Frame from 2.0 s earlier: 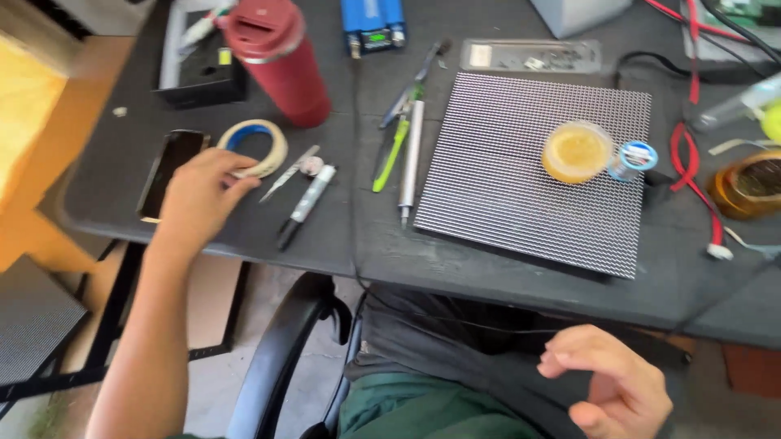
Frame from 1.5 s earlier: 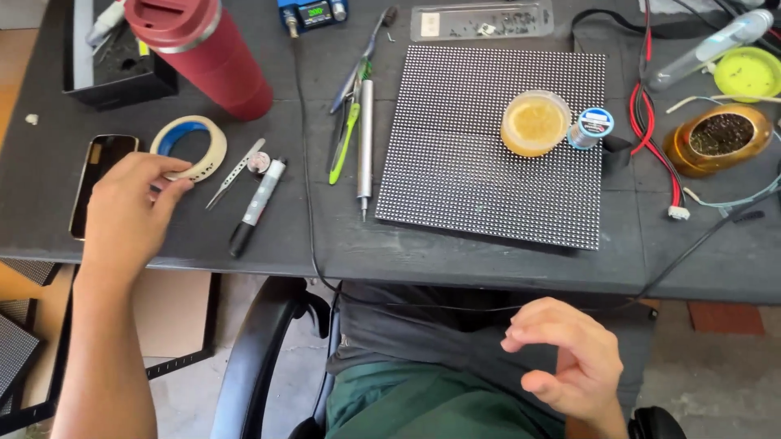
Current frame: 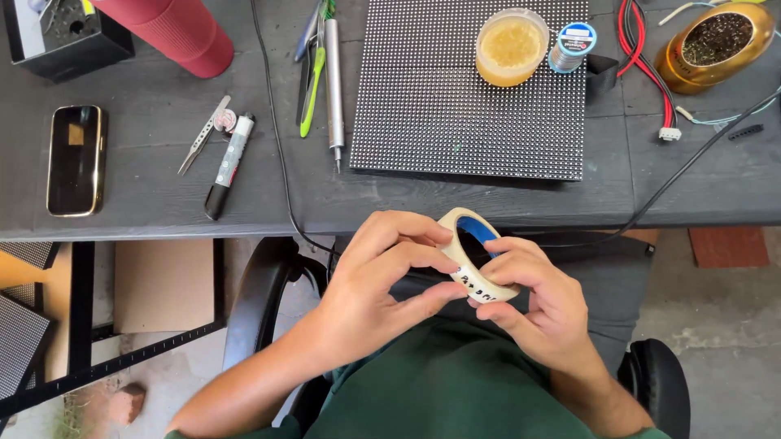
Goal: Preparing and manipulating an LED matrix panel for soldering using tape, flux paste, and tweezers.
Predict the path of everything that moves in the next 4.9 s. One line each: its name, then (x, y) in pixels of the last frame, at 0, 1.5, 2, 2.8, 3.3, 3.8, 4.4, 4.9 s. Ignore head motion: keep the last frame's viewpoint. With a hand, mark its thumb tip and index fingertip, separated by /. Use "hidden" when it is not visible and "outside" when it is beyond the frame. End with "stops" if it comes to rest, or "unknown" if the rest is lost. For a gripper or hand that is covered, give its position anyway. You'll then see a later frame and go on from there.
masking tape roll with blue core: (478, 254) (493, 261) (496, 265) (536, 264) (537, 269) (541, 274) (536, 268) (536, 267)
handwritten masking tape label: (476, 288) (478, 298) (479, 301) (494, 303) stops
left hand: (463, 292)/(450, 268) (467, 298)/(467, 272) (471, 303)/(465, 284) (488, 306)/(493, 292) (484, 304)/(490, 301) (486, 303)/(495, 301) (479, 302)/(489, 295) (483, 297)/(490, 291)
right hand: (485, 312)/(490, 281) (486, 321)/(495, 296) (488, 325)/(501, 301) (477, 303)/(503, 306) (481, 302)/(492, 309) (485, 302)/(496, 307) (480, 300)/(491, 302) (476, 301)/(501, 307)

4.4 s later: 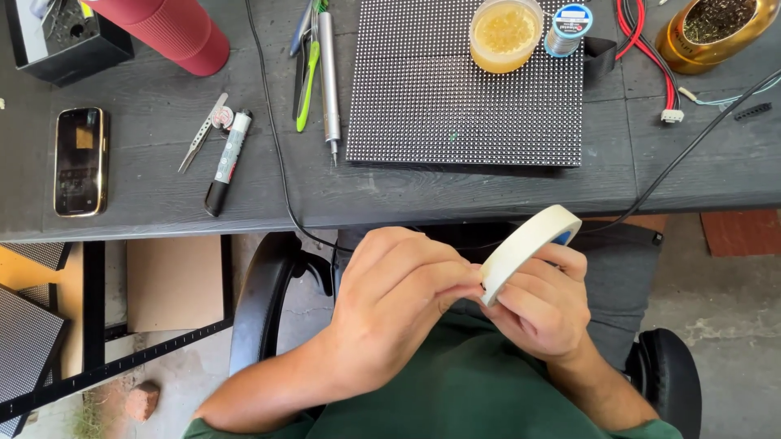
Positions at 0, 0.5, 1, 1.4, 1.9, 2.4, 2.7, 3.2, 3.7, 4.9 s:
masking tape roll with blue core: (530, 251) (529, 250) (524, 249) (521, 247) (511, 248) (510, 246) (505, 251) (497, 256) (496, 258) (566, 243)
left hand: (469, 284)/(478, 277) (473, 280)/(479, 273) (471, 274)/(475, 275) (476, 275)/(478, 262) (464, 252)/(458, 259) (475, 262)/(475, 246) (473, 269)/(464, 263) (474, 270)/(472, 262) (463, 291)/(470, 286) (534, 291)/(543, 277)
right hand: (476, 287)/(487, 288) (471, 287)/(497, 293) (468, 288)/(492, 297) (476, 295)/(506, 291) (474, 296)/(500, 290) (474, 301)/(485, 295) (471, 305)/(502, 289) (478, 319)/(497, 284) (509, 311)/(504, 267) (539, 283)/(532, 282)

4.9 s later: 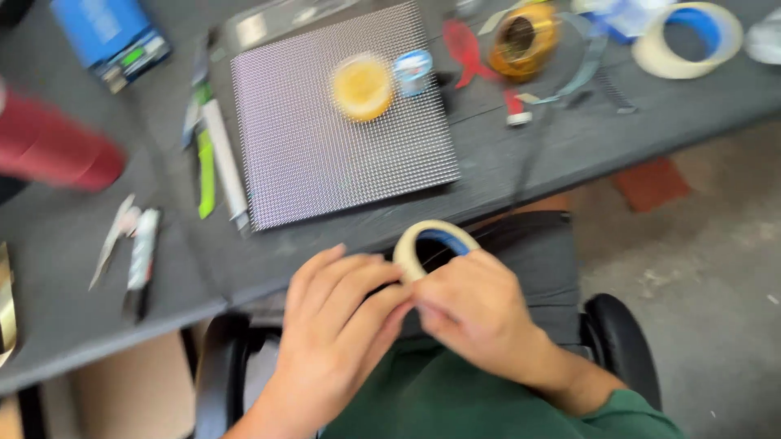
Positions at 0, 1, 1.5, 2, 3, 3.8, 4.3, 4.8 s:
masking tape roll with blue core: (436, 251) (741, 19) (688, 23) (695, 32) stops
handwritten masking tape label: hidden (230, 169) (268, 74) (285, 90) (299, 84) (281, 94) stops
left hand: (405, 304)/(407, 290) (276, 140)/(289, 121) (232, 80)/(245, 69) (258, 83)/(233, 67) (272, 97)/(234, 75) (232, 120)/(187, 113) (197, 59)/(182, 81) (210, 69)/(179, 118)
right hand: (421, 293)/(415, 294) (710, 40)/(722, 22) (659, 53)/(661, 30) (581, 87)/(583, 77) (273, 121)/(259, 108) (275, 116)/(259, 105) (256, 132)/(254, 127) (388, 211)/(394, 197)

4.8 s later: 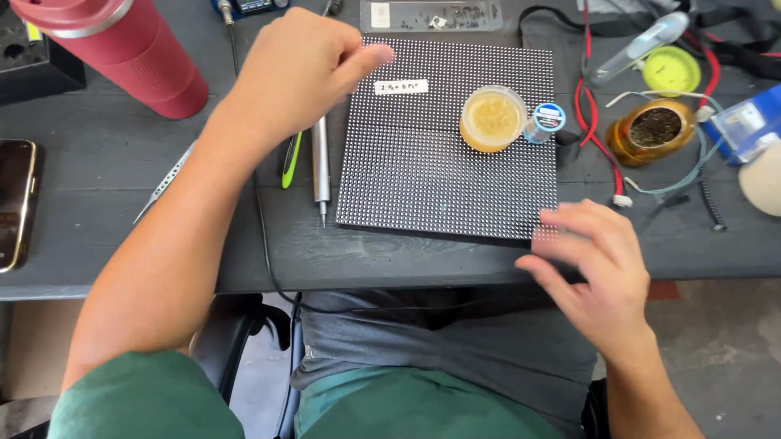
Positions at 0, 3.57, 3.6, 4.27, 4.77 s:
yellow glue tube with black nozzle: hidden (740, 427) (703, 428) (492, 377) (456, 332)
left hand: (389, 50)/(333, 86) (724, 438)/(702, 417) (724, 438)/(702, 417) (458, 372)/(437, 381) (422, 315)/(407, 323)
right hand: (523, 257)/(538, 246) outside/(620, 388) outside/(588, 383) (479, 416)/(449, 382) (432, 368)/(411, 319)

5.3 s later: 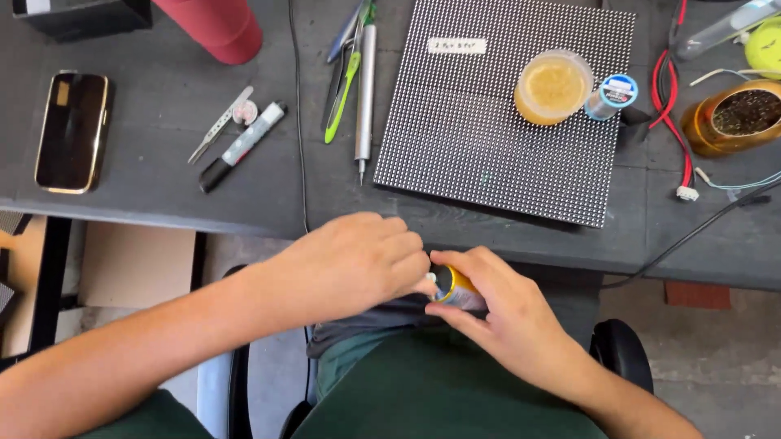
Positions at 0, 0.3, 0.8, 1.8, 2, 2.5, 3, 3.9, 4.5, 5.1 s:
yellow glue tube with black nozzle: (456, 288) (447, 291) (450, 299) (473, 273) (483, 275) (359, 179) (477, 128) (487, 168) (485, 166) (482, 165)
small white tube cap: (430, 278) (424, 276) (389, 234) (324, 153) stops
left hand: (434, 284)/(402, 276) (425, 268)/(366, 285) (420, 294)/(379, 288) (445, 305)/(470, 315) (457, 311)/(473, 313) (339, 227)/(328, 162) (463, 144)/(446, 117) (478, 172)/(471, 169) (462, 153)/(462, 172) (453, 152)/(456, 164)
right hand: (432, 310)/(434, 259) (439, 300)/(439, 256) (441, 311)/(437, 264) (484, 283)/(464, 247) (490, 289)/(472, 250) (551, 219)/(569, 199) (529, 177)/(546, 152) (531, 194)/(544, 166) (528, 197)/(544, 168) (526, 202)/(541, 171)

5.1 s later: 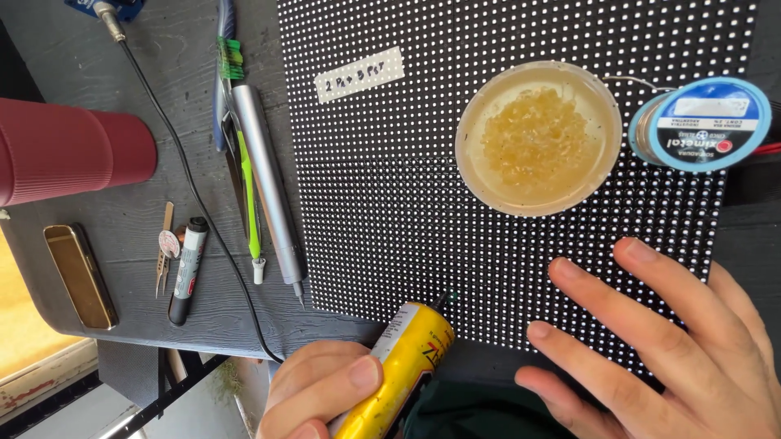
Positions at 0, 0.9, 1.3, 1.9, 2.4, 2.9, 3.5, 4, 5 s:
left hand: (303, 428)/(356, 374) (303, 428)/(352, 376) (309, 427)/(347, 377) (305, 426)/(350, 377) (306, 422)/(358, 370) (311, 437)/(322, 402) (310, 434)/(320, 401) (308, 429)/(347, 376) (307, 430)/(346, 376)

